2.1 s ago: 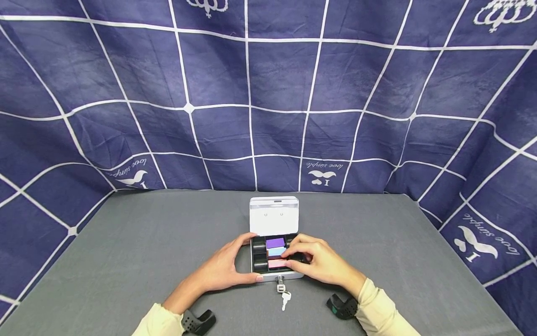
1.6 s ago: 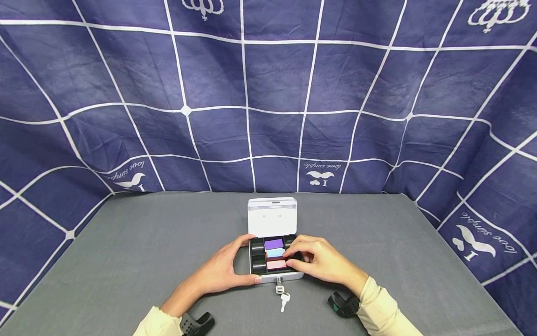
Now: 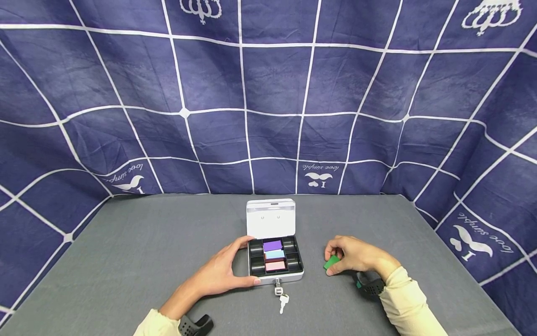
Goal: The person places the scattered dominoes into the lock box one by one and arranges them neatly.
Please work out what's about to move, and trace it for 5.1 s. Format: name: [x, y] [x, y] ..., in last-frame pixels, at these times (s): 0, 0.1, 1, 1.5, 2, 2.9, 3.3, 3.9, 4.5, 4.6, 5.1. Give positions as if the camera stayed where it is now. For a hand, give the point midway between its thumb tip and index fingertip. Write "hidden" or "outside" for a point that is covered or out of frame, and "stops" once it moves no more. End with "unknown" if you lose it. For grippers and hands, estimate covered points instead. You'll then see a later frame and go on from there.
green domino: [331, 262] [330, 262] [324, 260] [317, 259] [312, 253] [308, 251] [307, 250] [299, 252] [295, 255] stops
right hand: [327, 272] [326, 272] [323, 267] [315, 265] [310, 260] [305, 258] [303, 256] [294, 258] stops

